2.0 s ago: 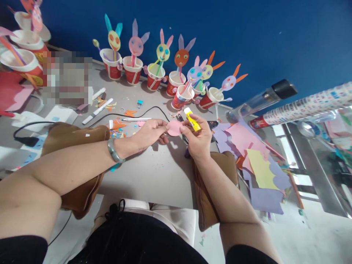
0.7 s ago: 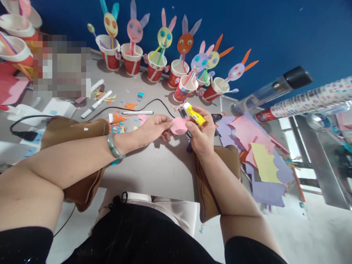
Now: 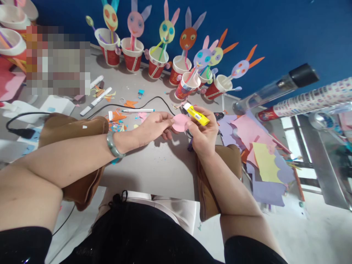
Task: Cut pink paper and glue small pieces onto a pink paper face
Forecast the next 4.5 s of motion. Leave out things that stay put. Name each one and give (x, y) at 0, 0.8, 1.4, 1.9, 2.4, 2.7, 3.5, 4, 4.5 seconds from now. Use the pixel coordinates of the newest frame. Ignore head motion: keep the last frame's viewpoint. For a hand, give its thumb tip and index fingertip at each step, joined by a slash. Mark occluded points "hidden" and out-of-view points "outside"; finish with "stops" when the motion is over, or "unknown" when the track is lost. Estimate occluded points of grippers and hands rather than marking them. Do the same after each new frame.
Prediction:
pink oval paper face: (181, 123) (177, 125) (167, 134) (164, 135) stops
yellow glue stick: (196, 114) (196, 114) (178, 122) (170, 123) (176, 120) (193, 114) (174, 122) (183, 126) (188, 112)
left hand: (174, 121)/(175, 125) (172, 126)/(178, 127) (172, 160)/(169, 163) (157, 155)/(164, 142) (159, 156)/(166, 143) (158, 157)/(166, 142) (158, 157)/(166, 143) (158, 156)/(166, 144) (158, 155)/(166, 140)
right hand: (188, 121)/(193, 107) (183, 123)/(192, 107) (171, 132)/(171, 119) (168, 134)/(163, 121) (172, 127)/(172, 115) (185, 121)/(187, 107) (180, 135)/(166, 122) (179, 129)/(175, 121) (181, 121)/(176, 112)

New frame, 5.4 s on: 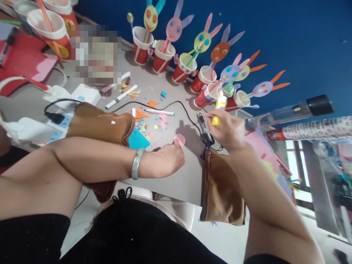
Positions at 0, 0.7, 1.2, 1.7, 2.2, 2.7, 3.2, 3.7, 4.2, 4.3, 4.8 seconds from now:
yellow glue stick: (219, 110) (228, 130) (233, 141) (223, 124) (223, 164) (222, 149) (198, 132) (202, 132) (192, 135) (192, 134) (188, 136)
left hand: (170, 153)/(179, 151) (170, 155)/(179, 150) (173, 156)/(179, 147) (173, 157)/(179, 145) (172, 156)/(180, 147) (175, 158)/(182, 147) (175, 156)/(182, 144) (175, 157)/(182, 143) (174, 158)/(179, 145) (174, 158)/(179, 145) (172, 159)/(178, 149)

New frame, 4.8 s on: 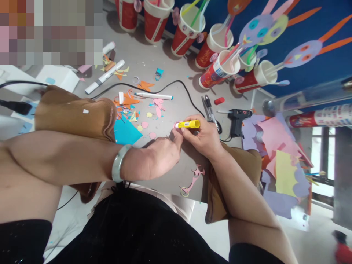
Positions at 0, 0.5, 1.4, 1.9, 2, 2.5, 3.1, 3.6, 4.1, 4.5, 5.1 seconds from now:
yellow glue stick: (188, 125) (188, 125) (188, 124) (188, 125) (187, 124) (189, 125) (189, 125) (192, 122) (199, 126) (196, 128) (201, 126)
left hand: (169, 152)/(178, 139) (170, 151)/(177, 138) (170, 150)/(178, 137) (171, 147)/(179, 134) (170, 147)/(179, 133) (170, 148)/(176, 136) (171, 149)/(179, 135) (171, 147)/(179, 132) (170, 148)/(183, 132) (170, 147)/(181, 135) (170, 146)/(182, 131)
right hand: (181, 128)/(184, 125) (181, 128)/(184, 125) (181, 128)/(184, 125) (180, 128)/(183, 125) (180, 127)/(183, 124) (181, 127)/(184, 126) (179, 127)/(183, 125) (185, 125)/(189, 122) (192, 129)/(197, 127) (189, 130)/(194, 128) (193, 127)/(198, 126)

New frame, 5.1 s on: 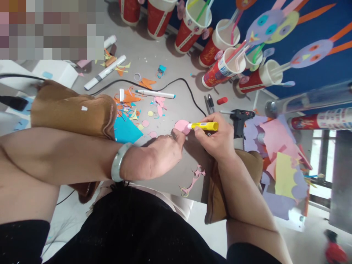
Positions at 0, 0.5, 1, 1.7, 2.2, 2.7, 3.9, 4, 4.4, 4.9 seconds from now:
yellow glue stick: (203, 126) (197, 128) (204, 126) (200, 127) (203, 127) (206, 127) (203, 125) (202, 125) (190, 122) (206, 118)
left hand: (171, 146)/(184, 130) (171, 146)/(180, 132) (170, 145)/(184, 129) (170, 146)/(182, 131) (170, 146)/(181, 132) (170, 146)/(181, 131) (169, 148)/(179, 134) (170, 148)/(180, 133) (171, 150)/(177, 136) (174, 154)/(176, 133)
right hand: (194, 127)/(200, 126) (190, 130)/(196, 129) (195, 127)/(202, 125) (192, 128)/(199, 127) (194, 128)/(200, 127) (196, 128)/(202, 127) (193, 125)/(199, 125) (193, 125)/(198, 124) (182, 125)/(185, 122) (197, 119)/(202, 117)

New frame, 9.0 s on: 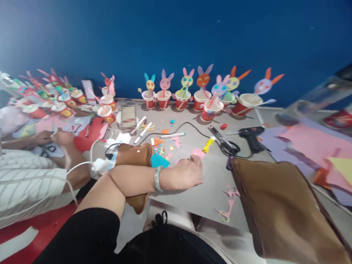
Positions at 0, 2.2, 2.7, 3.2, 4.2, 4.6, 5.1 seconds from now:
left hand: (202, 181)/(196, 162) (202, 179)/(198, 161) (200, 181)/(199, 161) (202, 191)/(201, 165) stops

